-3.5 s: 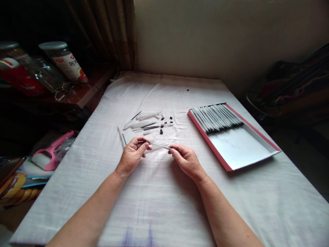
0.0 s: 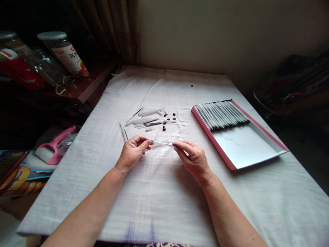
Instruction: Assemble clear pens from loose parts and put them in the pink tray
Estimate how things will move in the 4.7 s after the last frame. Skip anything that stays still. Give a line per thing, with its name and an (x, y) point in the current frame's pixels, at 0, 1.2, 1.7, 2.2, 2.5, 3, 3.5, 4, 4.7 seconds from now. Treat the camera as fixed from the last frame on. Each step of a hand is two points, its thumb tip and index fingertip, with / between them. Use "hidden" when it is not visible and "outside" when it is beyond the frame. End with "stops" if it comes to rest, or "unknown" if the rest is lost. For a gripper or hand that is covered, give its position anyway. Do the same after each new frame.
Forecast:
clear pen with black tip: (163, 143) (165, 144) (166, 143) (167, 141) (167, 141) (167, 142) (167, 142) (162, 139) (144, 129)
left hand: (153, 140)/(149, 143) (153, 141)/(150, 142) (152, 141)/(149, 142) (152, 140)/(148, 141) (152, 139)/(148, 141) (153, 141)/(149, 141) (152, 140)/(150, 141) (150, 144)/(150, 138) (141, 137)/(142, 139)
right hand: (177, 147)/(171, 145) (176, 149)/(174, 150) (179, 147)/(178, 142) (182, 143)/(181, 142) (184, 142)/(182, 142) (183, 139)/(183, 150) (183, 139)/(182, 148) (177, 135)/(177, 145) (156, 138)/(155, 139)

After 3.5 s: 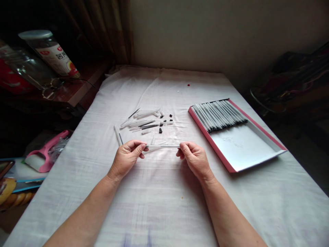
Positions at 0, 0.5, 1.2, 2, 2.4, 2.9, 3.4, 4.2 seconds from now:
clear pen with black tip: (163, 147) (158, 144) (139, 134) (152, 146) (157, 146) (157, 147) (158, 146) (160, 137)
clear pen cap: hidden hidden hidden (171, 136) (168, 141) (165, 142) (165, 143) (171, 128)
left hand: (147, 145)/(146, 146) (145, 150)/(145, 143) (136, 143)/(137, 144) (148, 152)/(152, 144) (150, 154)/(154, 147) (150, 155)/(155, 148) (150, 154)/(155, 147) (152, 151)/(154, 149)
right hand: (180, 144)/(180, 153) (173, 140)/(174, 150) (152, 142)/(151, 143) (172, 135)/(173, 133) (167, 140)/(167, 138) (166, 142)/(164, 140) (166, 142)/(164, 140) (161, 135)/(161, 136)

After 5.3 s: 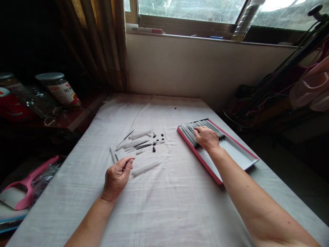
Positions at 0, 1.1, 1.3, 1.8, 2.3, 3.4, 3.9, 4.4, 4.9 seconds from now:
clear pen barrel: (113, 156) (113, 156) (113, 156) (121, 167) (133, 172) (112, 167) (121, 164) (140, 165) (142, 164)
black ink refill: (144, 146) (141, 148) (142, 148) (158, 139) (177, 154) hidden hidden hidden hidden
small black pen tip: hidden hidden hidden hidden hidden (153, 149) (153, 149) (157, 159) (157, 160)
left hand: (131, 162)/(133, 159) (121, 159)/(123, 150) (120, 159)/(124, 153) (124, 162)/(128, 159) (131, 167)/(134, 163) (127, 160)/(128, 155) (131, 162)/(133, 158) (140, 169)/(144, 164) (141, 169)/(144, 165)
right hand: (193, 131)/(193, 131) (149, 146)/(149, 146) (151, 145)/(150, 147) (158, 147)/(158, 143) (166, 158)/(169, 158) (159, 144)/(159, 144) (153, 146)/(153, 146) (157, 161)/(156, 158) (158, 163)/(156, 160)

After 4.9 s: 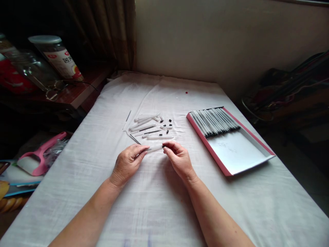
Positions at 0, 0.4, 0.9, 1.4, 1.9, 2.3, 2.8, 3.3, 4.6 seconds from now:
clear pen barrel: (153, 148) (154, 149) (155, 150) (155, 149) (155, 147) (154, 147) (154, 147) (154, 148) (165, 145)
small black pen tip: (164, 145) (164, 147) (165, 151) (164, 151) (170, 146) (169, 147) (169, 147) (168, 148) (181, 148)
left hand: (146, 153)/(150, 148) (146, 153)/(150, 149) (147, 154)/(151, 150) (147, 154)/(151, 150) (142, 149)/(141, 148) (141, 146)/(141, 152) (145, 150)/(142, 147) (144, 148)/(142, 148) (146, 147)/(148, 143)
right hand: (164, 148)/(163, 145) (165, 149)/(163, 146) (166, 148)/(163, 154) (165, 151)/(163, 150) (171, 145)/(171, 144) (171, 146)/(170, 144) (170, 147)/(170, 145) (169, 147)/(169, 145) (183, 145)/(181, 146)

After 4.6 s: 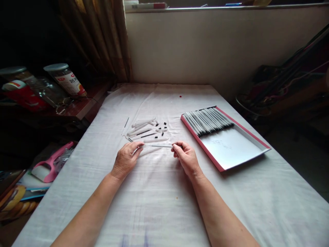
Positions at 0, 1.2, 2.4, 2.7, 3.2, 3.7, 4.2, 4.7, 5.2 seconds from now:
clear pen barrel: (158, 145) (154, 153) hidden hidden hidden hidden hidden hidden hidden
clear pen barrel: (156, 141) (156, 141) (156, 141) (154, 140) (166, 141) (168, 141) (169, 141) (169, 142) (163, 146)
black ink refill: (148, 135) (148, 135) (148, 135) (148, 135) (148, 135) (149, 135) (145, 140) (149, 142) hidden
left hand: (141, 148)/(144, 145) (144, 155)/(148, 152) (143, 154)/(143, 150) (142, 154)/(142, 151) (138, 141)/(140, 138) (145, 135)/(145, 136) (137, 141)/(138, 142) (142, 143)/(143, 143) (155, 136)/(156, 134)
right hand: (173, 144)/(173, 146) (163, 155)/(160, 156) (182, 130)/(180, 129) (165, 141)/(164, 138) (174, 145)/(174, 145) (175, 145)/(175, 144) (179, 141)/(178, 140) (179, 143)/(178, 141) (175, 148)/(171, 144)

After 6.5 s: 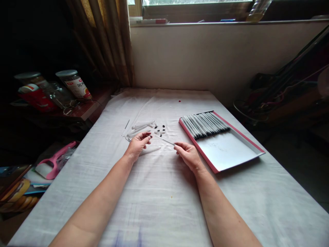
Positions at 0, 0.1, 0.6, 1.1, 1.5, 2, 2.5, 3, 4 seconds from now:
clear pen barrel: (166, 141) (164, 142) (162, 144) (161, 144) (161, 146) (157, 151) stops
small black pen tip: (151, 137) (150, 139) (150, 141) (150, 142) (149, 143) (145, 150) (144, 153) stops
left hand: (151, 136)/(152, 135) (151, 138)/(150, 136) (151, 140)/(150, 139) (151, 141)/(150, 140) (151, 143)/(150, 142) (146, 151)/(146, 149) (144, 153)/(145, 152) stops
right hand: (174, 146)/(172, 145) (173, 147)/(171, 146) (172, 149)/(170, 147) (172, 149)/(169, 147) (171, 150)/(169, 148) (168, 152)/(166, 150) (166, 152)/(166, 152) (167, 152)/(167, 152) (168, 151)/(168, 151)

